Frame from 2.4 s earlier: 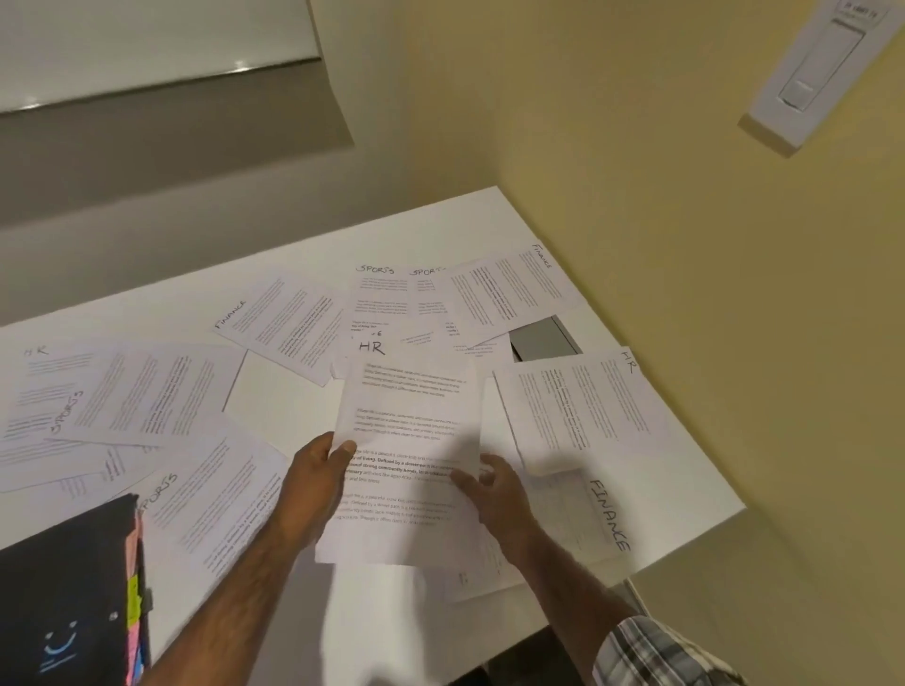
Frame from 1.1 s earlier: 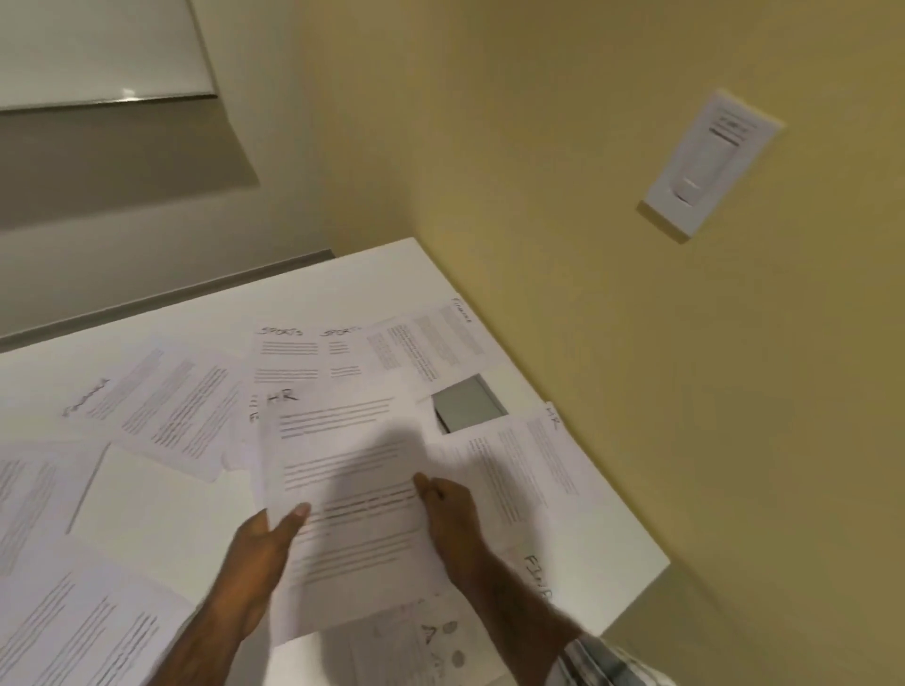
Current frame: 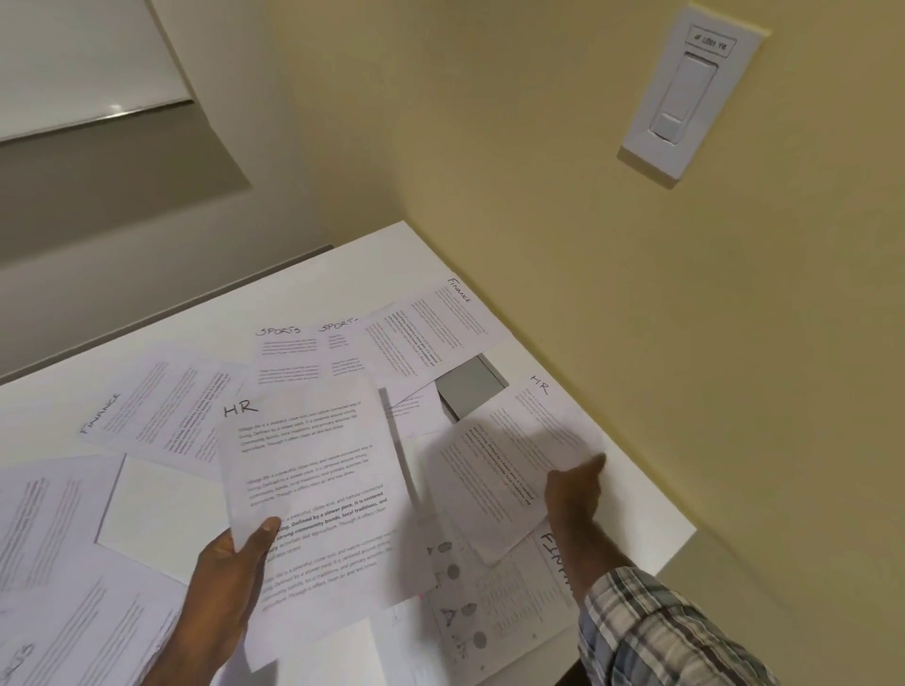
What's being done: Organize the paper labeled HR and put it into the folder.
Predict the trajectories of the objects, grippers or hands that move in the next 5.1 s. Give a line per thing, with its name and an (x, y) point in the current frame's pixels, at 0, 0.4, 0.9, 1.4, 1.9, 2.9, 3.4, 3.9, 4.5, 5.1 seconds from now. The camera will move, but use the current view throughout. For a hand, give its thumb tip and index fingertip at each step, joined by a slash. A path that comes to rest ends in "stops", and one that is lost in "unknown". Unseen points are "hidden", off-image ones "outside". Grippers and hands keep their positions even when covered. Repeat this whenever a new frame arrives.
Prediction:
stack of papers labeled HR: (320, 512) (313, 511) (328, 518) (319, 522) (276, 519) (133, 580) (158, 554) (111, 588) (92, 606) (89, 627)
paper labeled HR: (516, 464) (500, 412) (390, 489) hidden hidden hidden hidden hidden hidden hidden
left hand: (278, 521)/(285, 516) (263, 529)/(270, 512) (275, 524)/(296, 511) (253, 524)/(270, 505) (224, 553)/(215, 528) outside/(4, 640) outside outside outside outside
right hand: (562, 479)/(601, 461) (538, 404)/(530, 409) (435, 438)/(422, 428) (383, 482)/(368, 456) (336, 492)/(320, 459) (206, 529)/(193, 537) (217, 528)/(205, 522) (171, 559)/(155, 567) (160, 577)/(143, 580) (153, 598)/(143, 604)

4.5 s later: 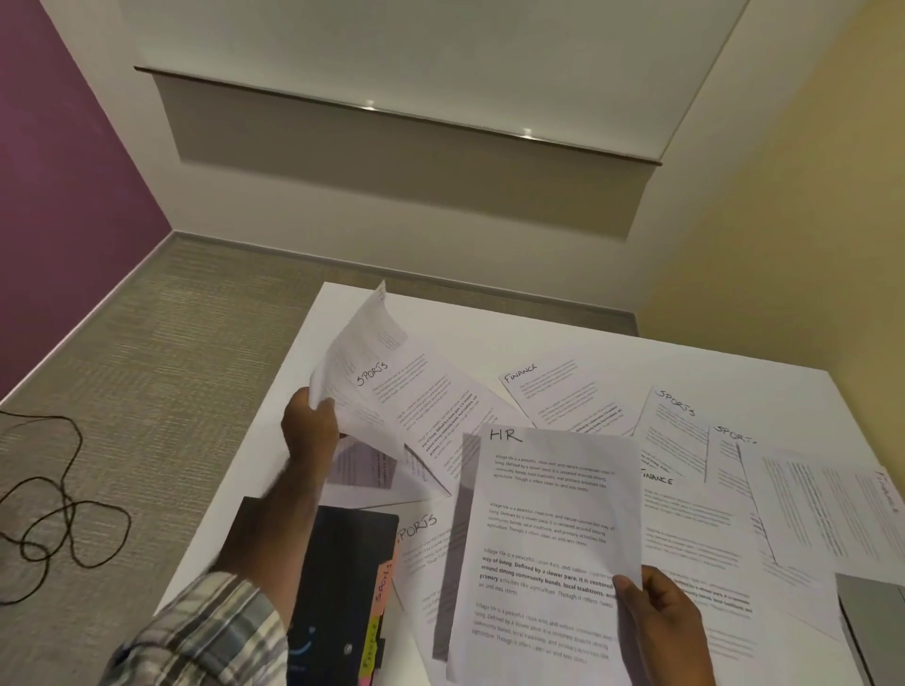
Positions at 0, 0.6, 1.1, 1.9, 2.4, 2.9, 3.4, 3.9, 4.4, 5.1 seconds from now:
stack of papers labeled HR: (546, 557) (566, 586) (599, 633) (646, 641) (656, 612) (676, 612) (677, 613) (648, 608) (631, 596) (627, 581)
paper labeled HR: (356, 375) (412, 550) (556, 627) hidden hidden hidden hidden hidden hidden hidden
paper labeled HR: (365, 470) (365, 470) (365, 470) (365, 470) (365, 470) (365, 470) (430, 445) (383, 431) (382, 428) (378, 425)
paper labeled SPORTS: (436, 407) (436, 407) (436, 407) (436, 407) (436, 407) (459, 408) (505, 400) stops
left hand: (328, 401)/(322, 400) (362, 643)/(359, 619) (526, 672)/(489, 628) (606, 647)/(601, 602) (467, 526)/(441, 501) (463, 446)/(424, 424) (473, 467)/(461, 431) (394, 464)/(340, 437) (390, 455)/(361, 430) (370, 411)/(335, 389)
right hand: (616, 587)/(609, 581) (625, 611)/(619, 610) (678, 643)/(669, 640) (710, 678)/(707, 625) (732, 645)/(729, 661) (746, 649)/(750, 653) (749, 647)/(746, 650) (714, 641)/(711, 646) (696, 629)/(698, 631) (672, 631)/(676, 627)

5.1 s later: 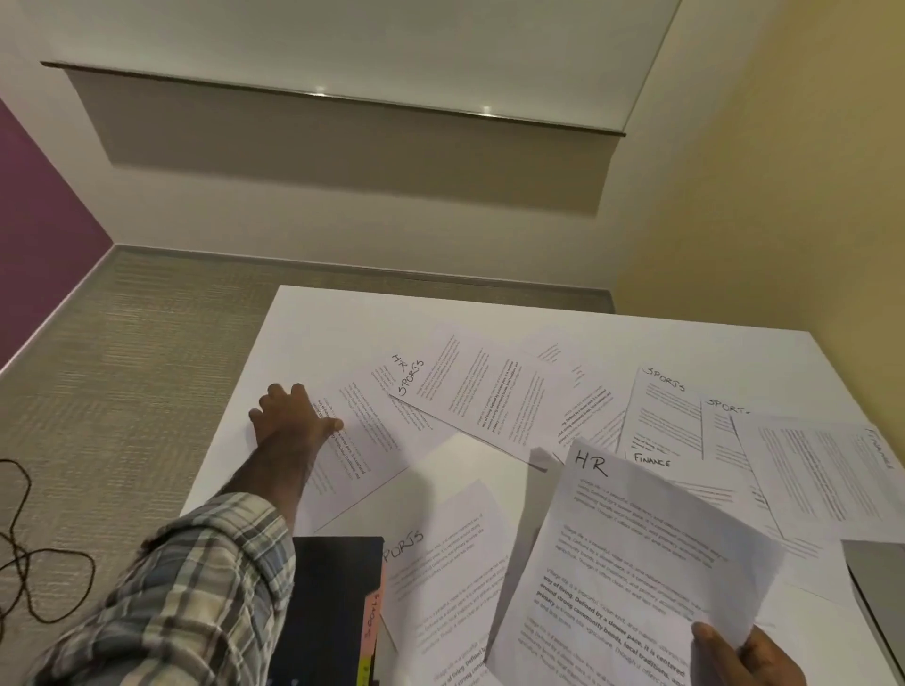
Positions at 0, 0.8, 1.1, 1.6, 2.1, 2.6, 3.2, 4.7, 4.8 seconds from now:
stack of papers labeled HR: (636, 580) (591, 545) (570, 508) (685, 641) outside outside outside outside outside
paper labeled HR: (353, 436) (331, 404) (383, 398) hidden hidden hidden hidden hidden hidden
left hand: (341, 423)/(300, 402) (300, 363)/(307, 369) (326, 390)/(345, 375) (561, 608)/(582, 585) outside outside outside outside outside
right hand: (689, 630)/(693, 626) (656, 571)/(657, 569) (662, 524)/(679, 543) (791, 592)/(778, 554) outside outside outside outside outside

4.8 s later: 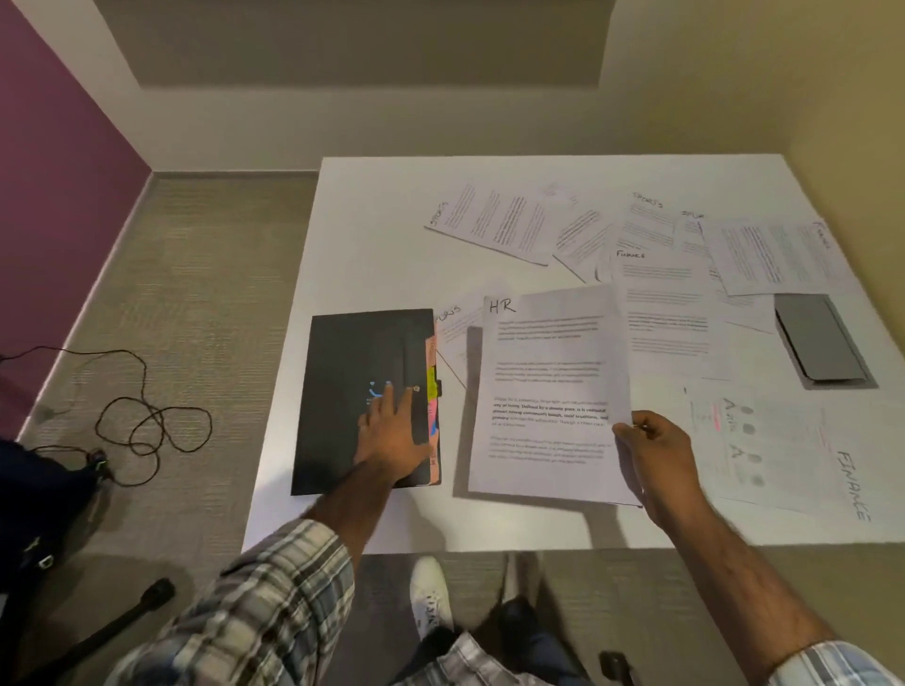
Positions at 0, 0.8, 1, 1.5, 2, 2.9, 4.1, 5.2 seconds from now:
stack of papers labeled HR: (552, 393) (560, 412) (554, 416) (517, 386) (454, 393) hidden hidden hidden
left hand: (436, 445)/(409, 388) (432, 431)/(419, 392) (425, 429)/(424, 402) (409, 413)/(408, 406) (414, 406)/(409, 402) (434, 403)/(421, 397) (438, 404)/(429, 402) (455, 434)/(444, 412)
right hand: (618, 434)/(612, 435) (625, 449)/(618, 444) (614, 450)/(607, 447) (578, 424)/(569, 422) (506, 416)/(496, 416) (429, 403)/(424, 410) (447, 354)/(448, 396) (572, 404)/(572, 421)

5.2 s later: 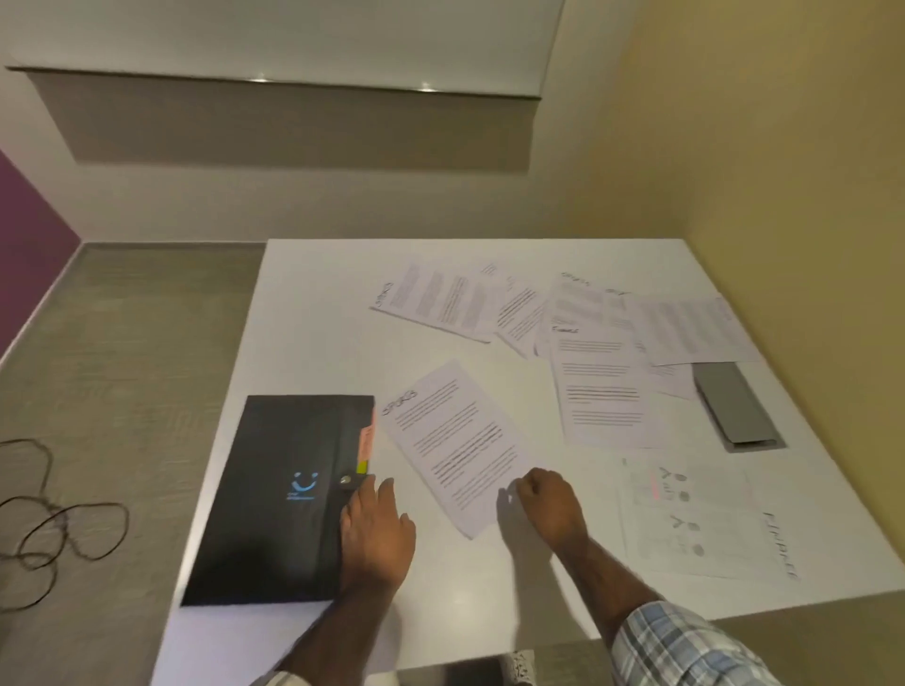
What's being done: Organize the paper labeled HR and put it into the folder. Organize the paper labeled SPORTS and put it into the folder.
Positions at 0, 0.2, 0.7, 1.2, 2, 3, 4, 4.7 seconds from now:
paper labeled SPORTS: (460, 446) (460, 446) (460, 446) (477, 444) (488, 448) (530, 411) (545, 361) (545, 368)
paper labeled SPORTS: (441, 301) (441, 301) (441, 301) (441, 301) (441, 301) (441, 301) (443, 300) (449, 380)
left hand: (402, 528)/(390, 502) (456, 519)/(445, 497) (551, 503)/(526, 464) (575, 491)/(542, 453) (499, 489)/(465, 482) (500, 427)/(507, 430) (420, 307)/(380, 312) (427, 346)/(410, 316)
right hand: (519, 484)/(521, 502) (561, 485)/(562, 497) (632, 490)/(635, 482) (632, 494)/(638, 467) (563, 510)/(552, 473) (582, 431)/(595, 429) (585, 378)/(582, 378) (585, 383)/(583, 382)

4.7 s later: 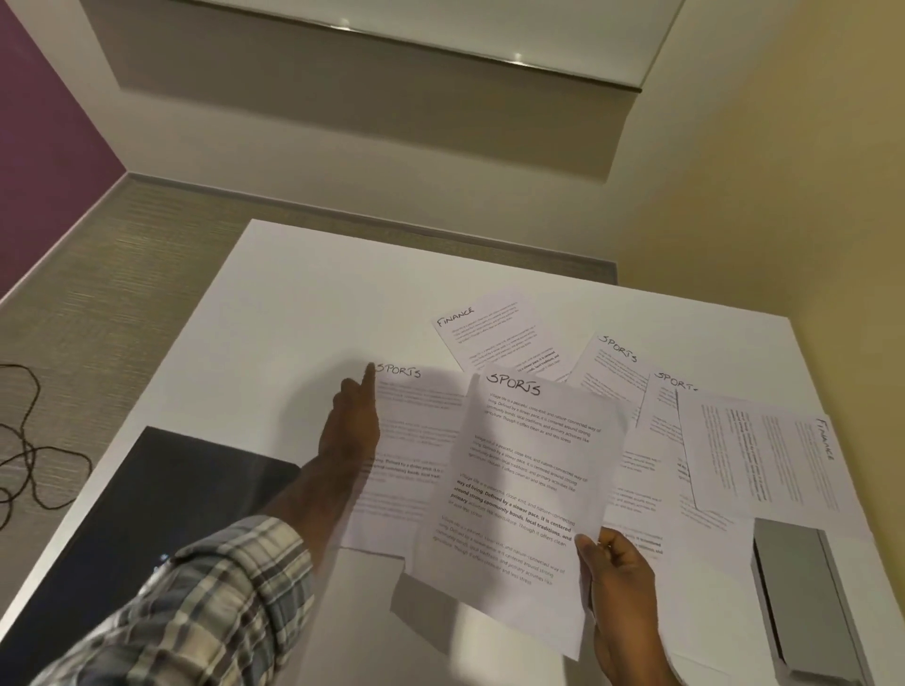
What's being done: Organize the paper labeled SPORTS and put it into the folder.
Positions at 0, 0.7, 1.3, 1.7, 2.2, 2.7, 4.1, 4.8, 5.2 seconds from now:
paper labeled SPORTS: (520, 502) (517, 555) (491, 531) (514, 531) (513, 562) (423, 463) (446, 468) (482, 528) (504, 551)
paper labeled SPORTS: (403, 460) (406, 499) (423, 535) hidden hidden hidden hidden hidden hidden
paper labeled SPORTS: (686, 460) (686, 460) (686, 460) (686, 460) (686, 460) (686, 460) (676, 466) (598, 471) (559, 538)
paper labeled Finance: (639, 509) (639, 509) (639, 509) (639, 509) (639, 509) (595, 532) (557, 592) (557, 592) hidden
left hand: (381, 413)/(370, 366) (374, 443)/(368, 442) (383, 469)/(412, 476) (459, 560)/(453, 512) (472, 547)/(468, 544) (398, 461)/(395, 445) (423, 459)/(420, 440) (466, 487)/(464, 469) (506, 481)/(510, 471)
right hand: (575, 541)/(571, 543) (586, 598)/(579, 599) (565, 547)/(597, 580) (585, 585)/(571, 546) (591, 582)/(582, 589) (488, 613)/(514, 573) (628, 524)/(664, 528) (604, 581)/(594, 532) outside/(520, 630)

